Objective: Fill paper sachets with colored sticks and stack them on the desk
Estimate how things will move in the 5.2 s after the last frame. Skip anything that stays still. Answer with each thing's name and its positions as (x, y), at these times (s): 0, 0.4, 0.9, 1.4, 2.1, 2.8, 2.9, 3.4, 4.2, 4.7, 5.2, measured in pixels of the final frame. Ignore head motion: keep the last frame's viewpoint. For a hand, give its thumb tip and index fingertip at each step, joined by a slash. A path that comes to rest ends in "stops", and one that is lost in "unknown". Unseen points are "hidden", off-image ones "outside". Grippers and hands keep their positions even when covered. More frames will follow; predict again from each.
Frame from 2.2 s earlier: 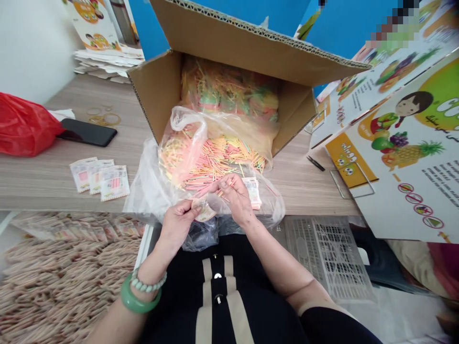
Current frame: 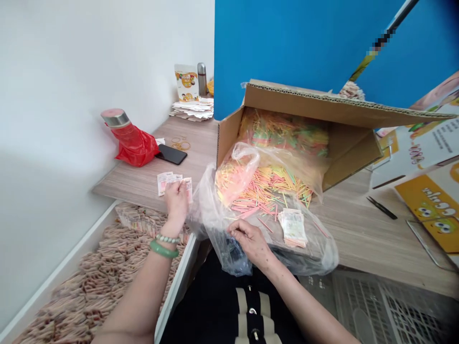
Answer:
printed paper sachet: hidden hidden hidden (297, 223) (248, 225) (248, 230) (247, 229) (246, 231) (247, 230) (247, 230) (244, 227)
left hand: (186, 184)/(189, 190) (171, 179)/(166, 177) unknown
right hand: (233, 232)/(229, 234) (235, 238)/(231, 241) (273, 233)/(268, 231) (305, 227)/(304, 222) (257, 226)/(248, 219) (247, 212)/(243, 208) (247, 210)/(245, 207) (273, 194)/(266, 193) (277, 210)/(273, 208) (278, 194)/(277, 200) unknown

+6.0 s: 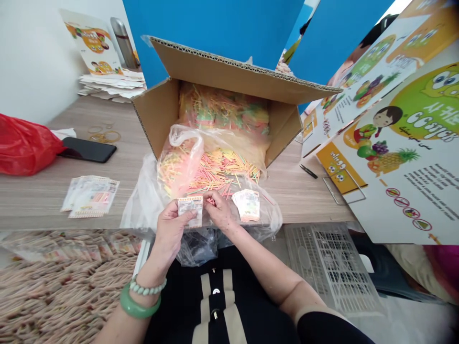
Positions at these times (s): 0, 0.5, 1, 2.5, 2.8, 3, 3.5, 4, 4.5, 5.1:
printed paper sachet: (191, 211) (194, 216) (195, 214) (191, 214) (195, 206) (194, 209) (185, 218) (141, 205) (103, 195) (103, 195)
printed paper sachet: hidden hidden hidden hidden hidden hidden hidden (247, 202) (256, 201) (191, 221)
small bunch of colored sticks: (210, 200) (212, 194) (203, 193) (192, 203) hidden hidden hidden hidden hidden hidden
left hand: (199, 210)/(192, 200) (201, 209)/(199, 206) (199, 215)/(195, 220) (187, 205)/(193, 200) (196, 220)/(197, 216) (197, 227)/(197, 212) (185, 216)/(188, 217) unknown
right hand: (204, 202)/(203, 201) (215, 188)/(213, 191) (211, 180)/(208, 183) (196, 206)/(195, 208) (202, 203)/(203, 208) (201, 209)/(204, 213) (190, 216)/(193, 221) (253, 204)/(258, 198) (266, 201)/(265, 201) (194, 210)/(190, 213)

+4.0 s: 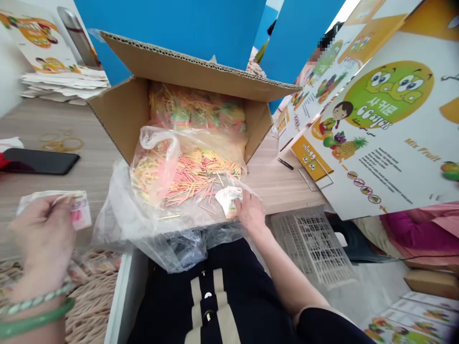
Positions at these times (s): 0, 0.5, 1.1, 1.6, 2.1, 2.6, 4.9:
printed paper sachet: (116, 217) (68, 211) stops
printed paper sachet: (232, 200) (240, 197) (176, 226) (174, 237) (206, 232) (206, 232) (180, 217)
right hand: (237, 201)/(241, 195) (249, 196)/(249, 197) (177, 214)/(174, 218) (187, 208)/(185, 206) (206, 198)/(206, 194) (211, 190)/(208, 190) unknown

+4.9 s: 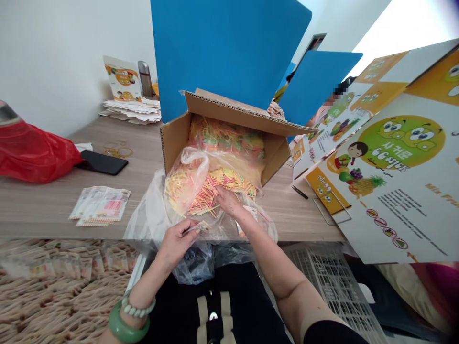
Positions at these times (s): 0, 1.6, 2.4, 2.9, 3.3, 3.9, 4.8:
printed paper sachet: (200, 226) (200, 213) (203, 231) (201, 227) (200, 230) (199, 235) (193, 221)
small bunch of colored sticks: hidden (205, 216) (216, 210) (211, 207) (199, 215) (199, 217) hidden
left hand: (199, 230)/(201, 231) (202, 212)/(199, 217) (208, 222)/(207, 222) (204, 227)/(198, 235) (207, 229)/(200, 235) (211, 227)/(209, 220) (200, 216)/(197, 211)

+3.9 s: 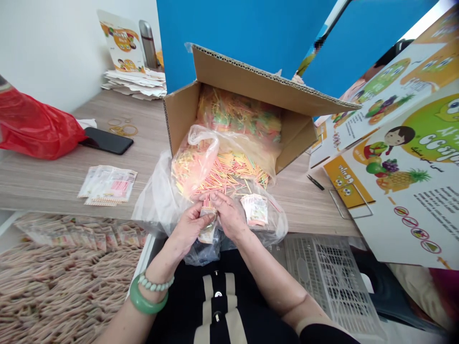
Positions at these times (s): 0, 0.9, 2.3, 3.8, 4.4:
printed paper sachet: (208, 225) (201, 208) (232, 236) (126, 191) (124, 196)
left hand: (220, 215)/(218, 207) (208, 203)/(205, 197) (229, 234)/(227, 221) (119, 181)/(119, 181) (186, 224)/(189, 220)
right hand: (210, 195)/(202, 201) (214, 200)/(212, 194) (222, 236)/(215, 234) (263, 210)/(268, 204) (277, 205)/(271, 201)

